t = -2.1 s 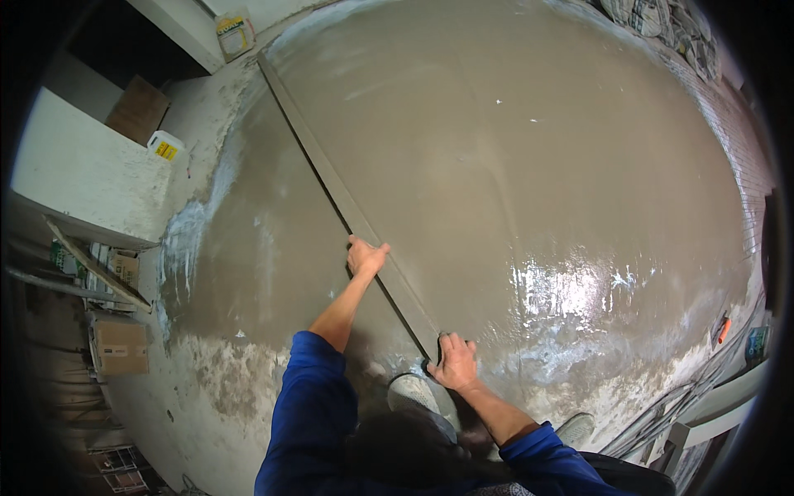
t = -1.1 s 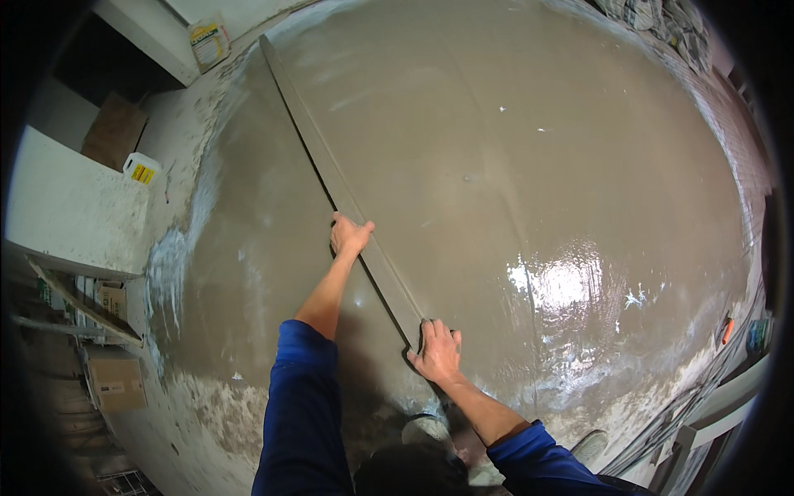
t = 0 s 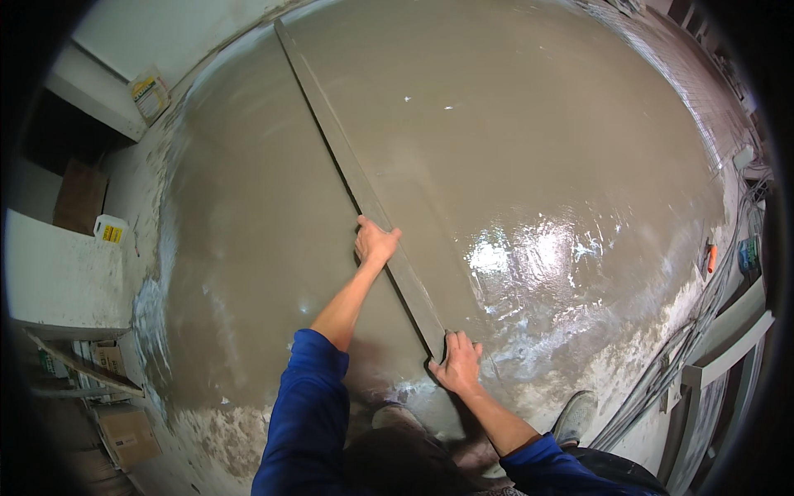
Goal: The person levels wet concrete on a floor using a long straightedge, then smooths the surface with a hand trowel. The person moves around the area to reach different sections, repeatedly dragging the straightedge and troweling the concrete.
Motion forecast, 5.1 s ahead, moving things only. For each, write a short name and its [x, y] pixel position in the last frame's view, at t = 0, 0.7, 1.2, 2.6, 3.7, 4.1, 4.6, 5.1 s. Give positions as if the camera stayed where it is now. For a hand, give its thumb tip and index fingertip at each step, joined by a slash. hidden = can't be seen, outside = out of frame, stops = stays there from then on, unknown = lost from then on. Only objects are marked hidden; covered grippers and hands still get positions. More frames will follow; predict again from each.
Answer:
long metal straightedge: [357, 186] [407, 149] [445, 150] [499, 136] [531, 140] [562, 135] [580, 149] [580, 149]
left hand: [396, 233]/[358, 221] [440, 193]/[399, 176] [473, 196]/[432, 175] [513, 175]/[476, 149] [538, 175]/[505, 147] [570, 175]/[539, 145] [547, 217]/[508, 172] [553, 161]/[506, 109]
right hand: [433, 365]/[447, 338] [465, 326]/[481, 303] [488, 331]/[505, 309] [526, 303]/[543, 284] [547, 301]/[567, 278] [571, 294]/[589, 276] [653, 254]/[661, 223] [637, 253]/[639, 228]

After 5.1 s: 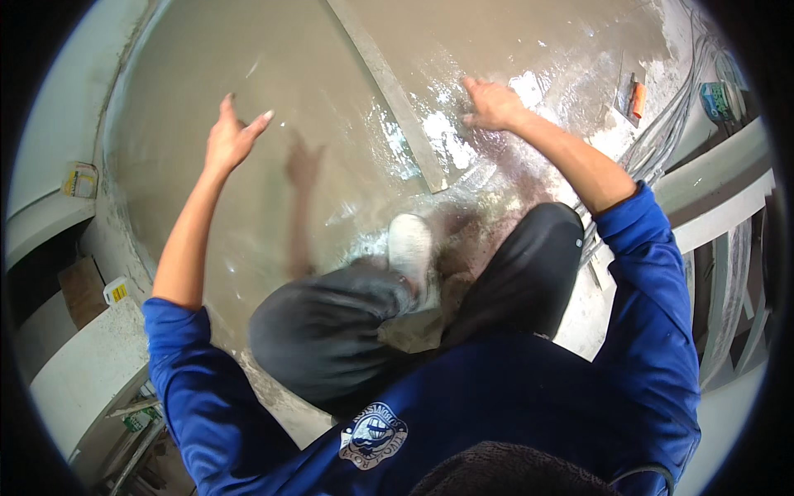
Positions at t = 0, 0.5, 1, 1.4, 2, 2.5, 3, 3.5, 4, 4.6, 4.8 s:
long metal straightedge: [382, 77] [351, 23] [346, 12] [338, 19] [334, 51] [340, 39] [372, 10] outside outside outside outside
left hand: [272, 116]/[229, 98] [395, 51]/[348, 45] [385, 49]/[348, 44] [382, 55]/[343, 53] [383, 91]/[346, 90] [384, 77]/[344, 77] [406, 48]/[365, 43] [432, 32]/[390, 23] [454, 29]/[412, 17] [482, 40]/[442, 26] [491, 43]/[453, 28]
right hand: [467, 122]/[470, 89] [415, 178]/[435, 141] [419, 171]/[432, 153] [439, 192]/[452, 163] [447, 215]/[456, 191] [446, 198]/[457, 175] [457, 172]/[469, 149] [476, 157]/[488, 134] [491, 155]/[505, 133] [510, 170]/[526, 146] [511, 173]/[527, 151]

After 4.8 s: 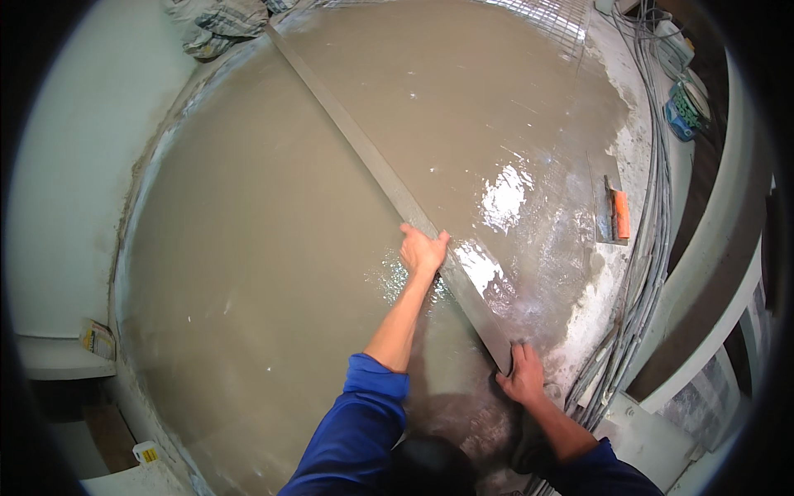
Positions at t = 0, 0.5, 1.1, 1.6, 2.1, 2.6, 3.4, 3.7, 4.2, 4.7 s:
long metal straightedge: [396, 192] [420, 162] [430, 119] [449, 76] [444, 49] [463, 48] [509, 17] outside stops
hand trowel with orange handle: [615, 213] [615, 213] [615, 213] [615, 213] [615, 213] [615, 213] [615, 213] [615, 213] [602, 178] [733, 303]
left hand: [445, 235]/[402, 230] [461, 192]/[416, 185] [345, 339]/[320, 320] [328, 491]/[307, 482] outside [733, 112]/[609, 12] [586, 63]/[538, 30] [614, 111]/[578, 79] [648, 193]/[627, 141] outside
right hand: [499, 377]/[513, 346] [515, 335]/[528, 311] [516, 275]/[529, 250] [534, 193]/[542, 173] [537, 154]/[542, 138] [557, 145]/[560, 129] [608, 93]/[619, 77] [610, 132]/[625, 119] [588, 187]/[593, 197] [737, 351]/[732, 335]

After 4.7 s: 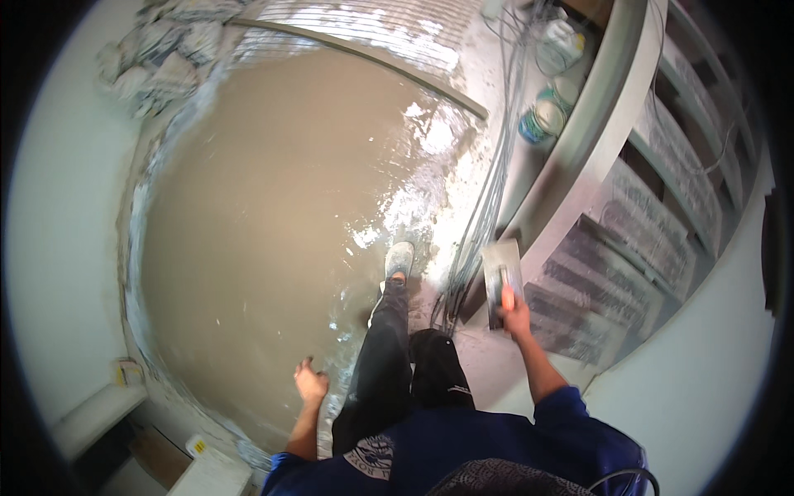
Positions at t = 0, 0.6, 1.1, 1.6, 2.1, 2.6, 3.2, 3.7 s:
hand trowel with orange handle: [504, 283] [540, 380] [522, 391] [418, 431] [349, 449] outside outside outside
left hand: [319, 375]/[310, 358] [348, 481]/[340, 476] outside outside outside outside outside outside
right hand: [499, 310]/[504, 300] [525, 380]/[533, 377] [508, 397]/[521, 387] [434, 438]/[448, 423] [356, 447]/[360, 442] outside/[277, 491] outside outside

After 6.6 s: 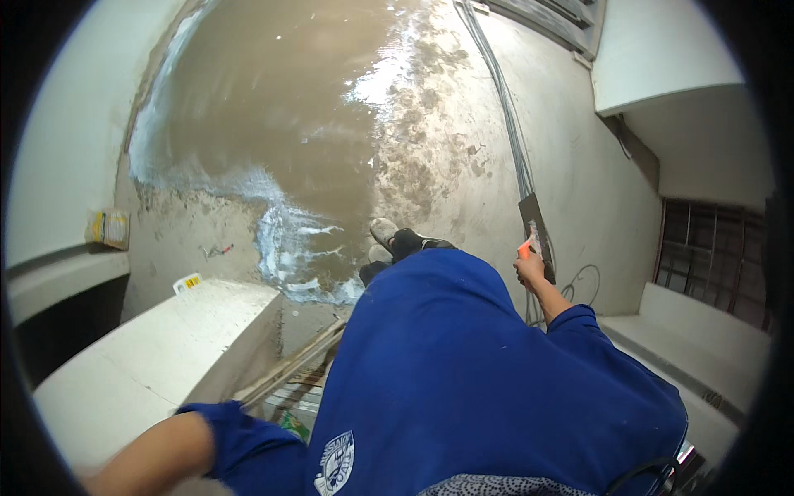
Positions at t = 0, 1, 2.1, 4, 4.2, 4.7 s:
hand trowel with orange handle: [535, 236] [407, 201] [396, 168] [385, 223] [388, 222] [384, 210]
right hand: [517, 263]/[519, 262] [421, 205]/[419, 198] [409, 173]/[407, 170] [400, 227]/[397, 223] [401, 224]/[400, 221] [400, 217]/[397, 211]

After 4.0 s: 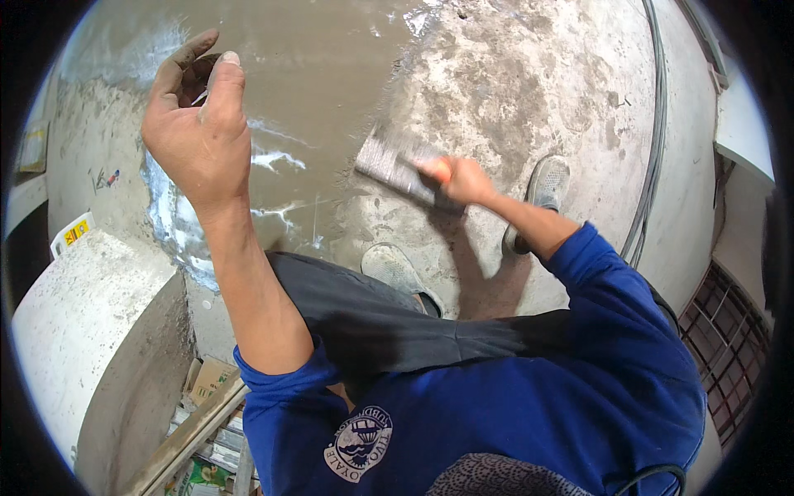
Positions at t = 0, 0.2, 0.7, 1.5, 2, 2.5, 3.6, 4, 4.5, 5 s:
hand trowel with orange handle: [409, 167] [419, 167] [417, 137] [536, 64] [405, 229] [384, 298] [454, 79] [455, 103] [489, 3] [499, 15]
left hand: [231, 56]/[219, 38] [240, 42]/[228, 26] [247, 35]/[234, 20] [122, 332]/[97, 310] [331, 452]/[309, 444] [349, 437]/[328, 430] [269, 345]/[250, 338] [206, 257]/[194, 254] unknown
right hand: [442, 186]/[438, 174] [448, 183]/[446, 173] [451, 165]/[446, 148] [561, 75]/[550, 64] [442, 224]/[427, 223] [400, 294]/[391, 289] [478, 84]/[465, 73] [487, 111]/[479, 103] [515, 24]/[508, 18] [520, 24]/[520, 27]

